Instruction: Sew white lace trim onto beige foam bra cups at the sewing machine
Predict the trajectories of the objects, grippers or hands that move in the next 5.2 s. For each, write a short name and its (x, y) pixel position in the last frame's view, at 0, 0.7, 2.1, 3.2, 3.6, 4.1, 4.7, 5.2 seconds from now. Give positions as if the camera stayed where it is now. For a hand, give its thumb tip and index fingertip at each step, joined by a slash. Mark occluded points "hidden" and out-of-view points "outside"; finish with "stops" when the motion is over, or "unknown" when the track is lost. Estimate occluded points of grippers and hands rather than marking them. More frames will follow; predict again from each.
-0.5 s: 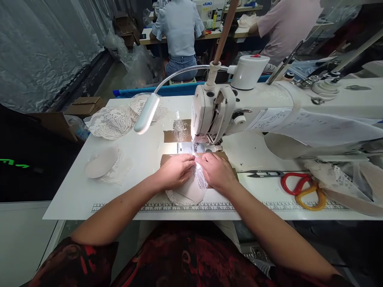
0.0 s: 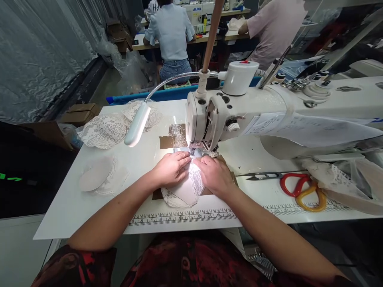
beige foam bra cup with white lace: (184, 186) (179, 174) (176, 174) (174, 172) (174, 170) (172, 159) (169, 153) (177, 175)
left hand: (188, 171)/(192, 159) (186, 174)/(186, 172) (186, 179)/(195, 176) (185, 178)/(195, 169) (183, 175)/(193, 167) (182, 164)/(192, 162) (181, 156)/(191, 154) (184, 166)/(181, 169)
right hand: (203, 167)/(196, 165) (207, 169)/(198, 167) (207, 181)/(200, 184) (205, 177)/(198, 178) (205, 176)/(197, 177) (201, 169)/(193, 164) (204, 167)/(191, 160) (204, 165)/(193, 161)

